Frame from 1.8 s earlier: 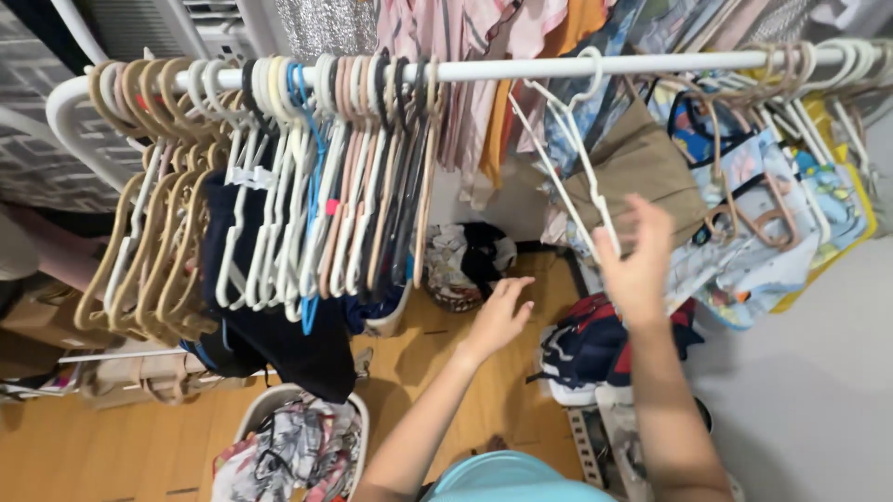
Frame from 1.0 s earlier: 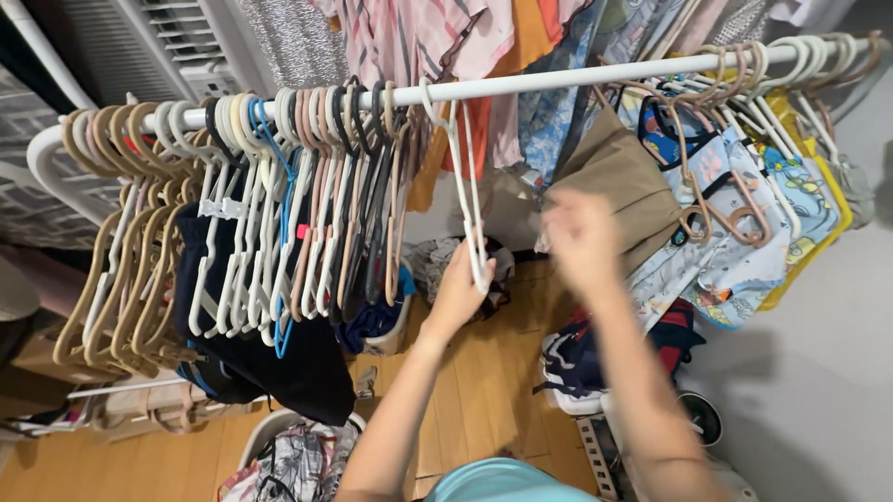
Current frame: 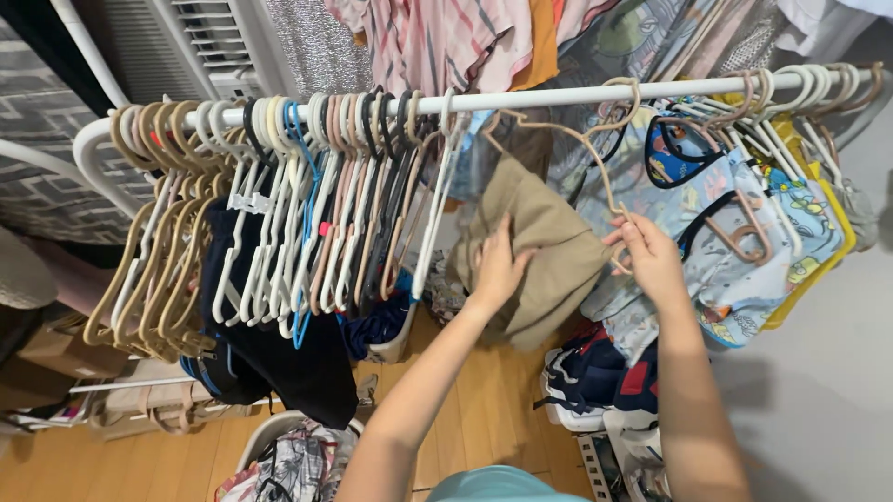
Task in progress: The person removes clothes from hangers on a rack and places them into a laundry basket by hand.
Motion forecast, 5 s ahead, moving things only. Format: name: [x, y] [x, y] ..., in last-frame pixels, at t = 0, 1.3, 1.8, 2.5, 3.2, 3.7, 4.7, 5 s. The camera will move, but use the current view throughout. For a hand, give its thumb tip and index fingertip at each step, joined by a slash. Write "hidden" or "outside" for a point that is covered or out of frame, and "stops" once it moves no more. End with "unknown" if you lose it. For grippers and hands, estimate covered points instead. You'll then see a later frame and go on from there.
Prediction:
khaki shorts: [537, 254] [522, 274] [470, 358] [503, 347] [476, 369] [391, 418] [291, 466] [292, 479]
tan plastic hanger: [583, 151] [622, 148] [619, 185] [619, 185] [619, 185] hidden hidden hidden
left hand: [537, 253]/[508, 219] [417, 311]/[434, 320] [482, 308]/[493, 319] [432, 324]/[429, 321] [382, 377]/[385, 375] [369, 430]/[363, 414] outside/[274, 494] [370, 432]/[350, 410]
right hand: [625, 226]/[613, 221] [664, 213]/[680, 200] [516, 336]/[505, 312] [559, 327]/[549, 323] [503, 319]/[497, 317] [414, 423]/[410, 414] [384, 423]/[381, 400] [439, 372]/[434, 352]

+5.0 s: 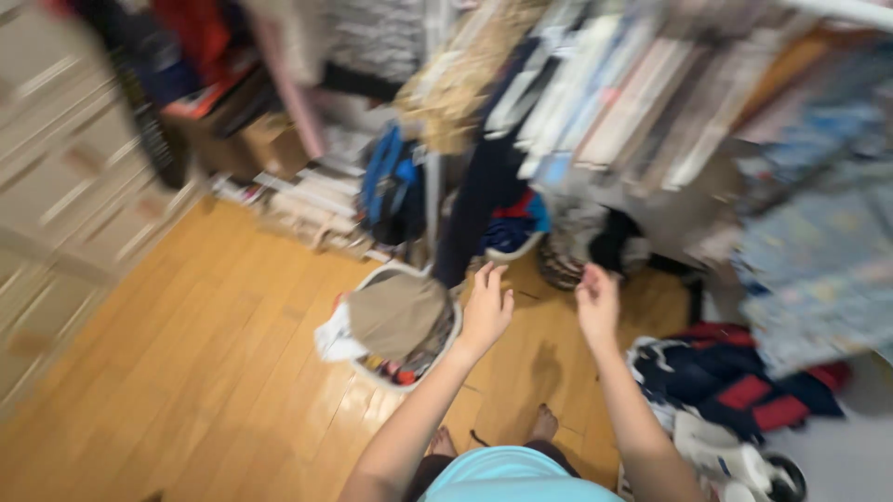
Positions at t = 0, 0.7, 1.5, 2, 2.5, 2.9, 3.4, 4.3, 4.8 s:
tan plastic hanger: hidden outside [790, 120] stops
light blue top with navy trim: [823, 258] [823, 258] [823, 258] [818, 251] [733, 234] [762, 239] [723, 249] [631, 306] [589, 379]
left hand: [509, 293]/[502, 266] [692, 273]/[694, 243] [787, 250]/[795, 206] [884, 205]/outside [864, 132]/[865, 128] outside outside [640, 255]/[646, 244] [582, 333]/[572, 332]
right hand: [581, 284]/[585, 264] outside outside outside outside outside [814, 283]/[800, 281] [708, 271]/[708, 269] [646, 315]/[639, 315]

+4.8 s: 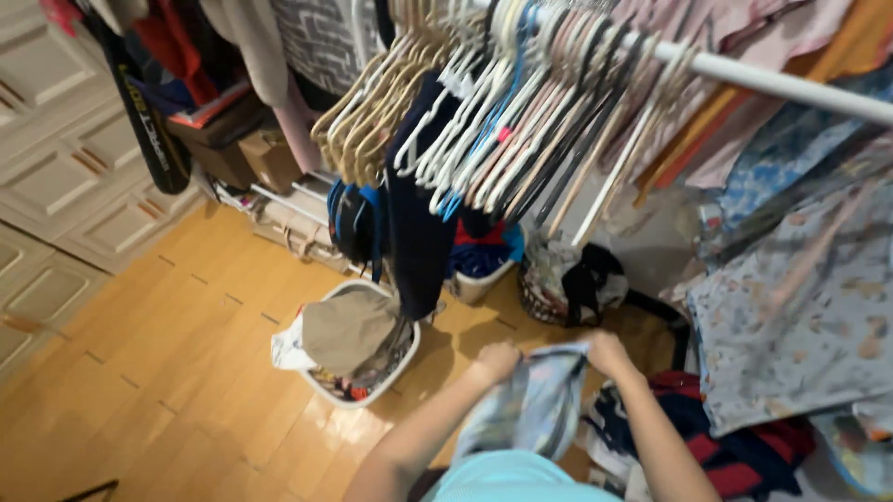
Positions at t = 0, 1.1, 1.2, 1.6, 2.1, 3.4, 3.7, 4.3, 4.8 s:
light blue top with navy trim: [530, 404] [414, 346] [406, 336] [353, 306] [339, 317] stops
pale blue animal-print shirt: [795, 307] [795, 307] [795, 307] [795, 307] [795, 307] [795, 307] [820, 338] [780, 298] [707, 273]
tan plastic hanger: hidden hidden hidden hidden hidden outside outside [845, 207] [829, 212]
left hand: [519, 356]/[511, 354] [380, 348]/[368, 328] [366, 355]/[355, 338] [326, 331]/[312, 307] [418, 317]/[421, 291] [648, 299]/[664, 261] [698, 276]/[720, 230] [754, 205]/[762, 159] [809, 153]/[796, 150]
right hand: [581, 343]/[576, 342] [433, 320]/[425, 319] [414, 315]/[404, 314] [405, 301]/[418, 286] [506, 303]/[505, 285] [663, 245]/[684, 222] outside [889, 283]/outside [883, 346]/[874, 346]

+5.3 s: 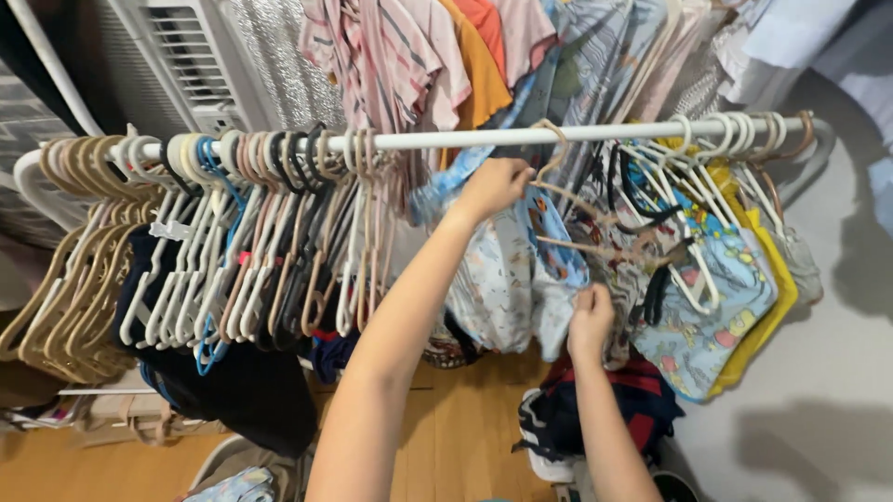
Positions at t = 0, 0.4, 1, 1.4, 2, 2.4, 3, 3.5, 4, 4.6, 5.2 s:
pale blue animal-print shirt: [509, 272] [500, 312] [469, 312] [477, 412] [409, 386] [380, 399] [342, 435] [303, 452] outside stops
tan plastic hanger: [593, 223] [550, 207] [550, 207] [550, 207] [550, 207] [550, 207] [550, 207] [550, 207] [550, 207] [538, 186] [414, 194]
left hand: [529, 173]/[526, 178] [444, 225]/[443, 226] [440, 313]/[439, 305] [412, 374]/[410, 368] [369, 397]/[378, 391] [317, 443]/[323, 427] outside/[255, 496] outside [300, 443]/[288, 423] [360, 350]/[351, 331] [347, 342]/[338, 319]
right hand: [585, 289]/[581, 291] [528, 271]/[528, 271] [506, 288]/[505, 283] [489, 339]/[489, 338] [396, 428]/[385, 420] [346, 424]/[339, 415] [300, 448]/[289, 452] [318, 460]/[318, 442] [393, 379]/[388, 365] [547, 251]/[557, 233] [387, 281]/[389, 246]

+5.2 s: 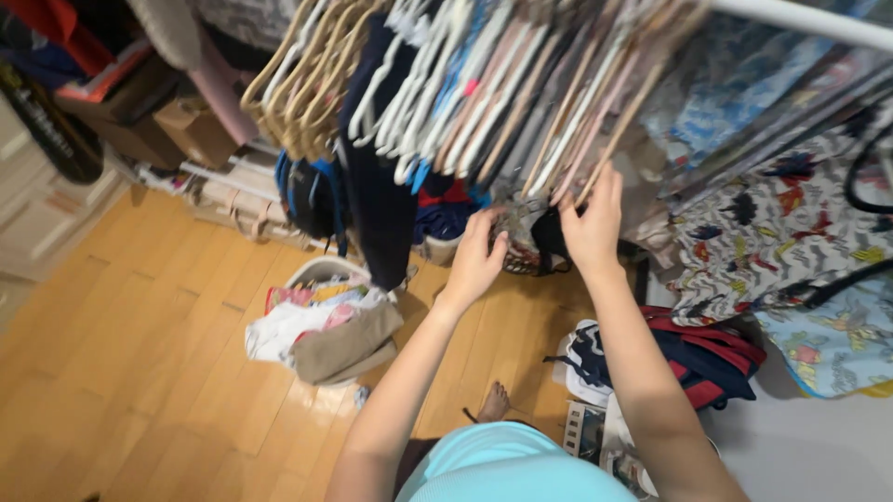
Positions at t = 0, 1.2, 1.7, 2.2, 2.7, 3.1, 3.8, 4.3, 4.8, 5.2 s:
light blue top with navy trim: [342, 397] [342, 397] [363, 394] [324, 385] [331, 318] [347, 315] [347, 315] [347, 315] [347, 315] hidden
pale blue animal-print shirt: [369, 433] [369, 433] [369, 433] [369, 433] [369, 433] [369, 433] [380, 395] [377, 385] [331, 325] [341, 320]
left hand: [502, 236]/[501, 210] [352, 408]/[338, 396] [368, 397]/[356, 388] [325, 391]/[311, 386] [311, 349]/[299, 343] [369, 337]/[356, 328] [368, 330]/[355, 317] [362, 334]/[351, 323] [342, 345]/[320, 340] [361, 338]/[348, 322]
right hand: [570, 194]/[597, 158] [383, 401]/[374, 392] [399, 406]/[388, 395] [367, 381]/[364, 377] [365, 318]/[363, 308] [378, 369]/[374, 361] [389, 391]/[388, 387] [393, 382]/[389, 382] [365, 330]/[367, 306] [363, 336]/[356, 315]

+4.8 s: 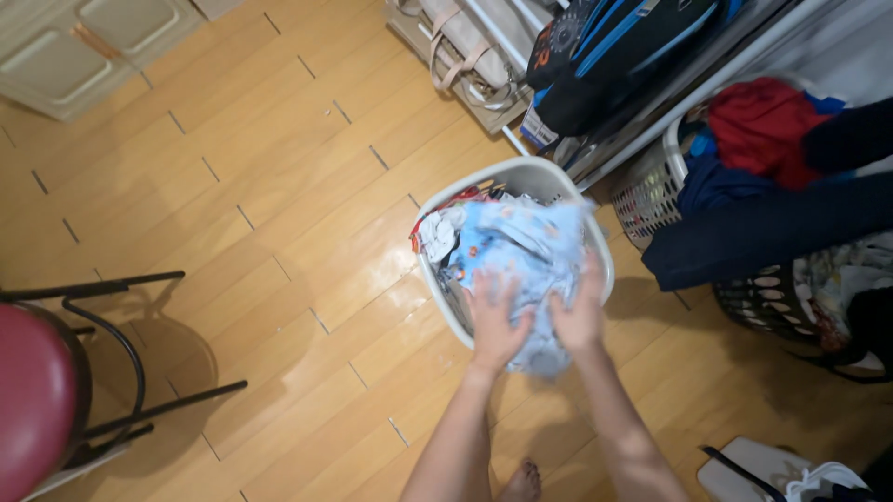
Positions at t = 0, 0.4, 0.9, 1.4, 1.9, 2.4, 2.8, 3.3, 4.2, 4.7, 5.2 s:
pale blue animal-print shirt: [523, 265] [510, 249] [510, 271] [508, 256] [505, 272] [505, 272] hidden hidden hidden hidden hidden
left hand: [516, 303]/[488, 272] [518, 287]/[512, 253] [513, 318]/[502, 280] [493, 346]/[474, 309] [791, 469]/[840, 403] unknown
right hand: [554, 297]/[580, 262] [518, 283]/[525, 249] [529, 321]/[553, 287] [563, 296]/[561, 288] [792, 411]/[786, 376] unknown

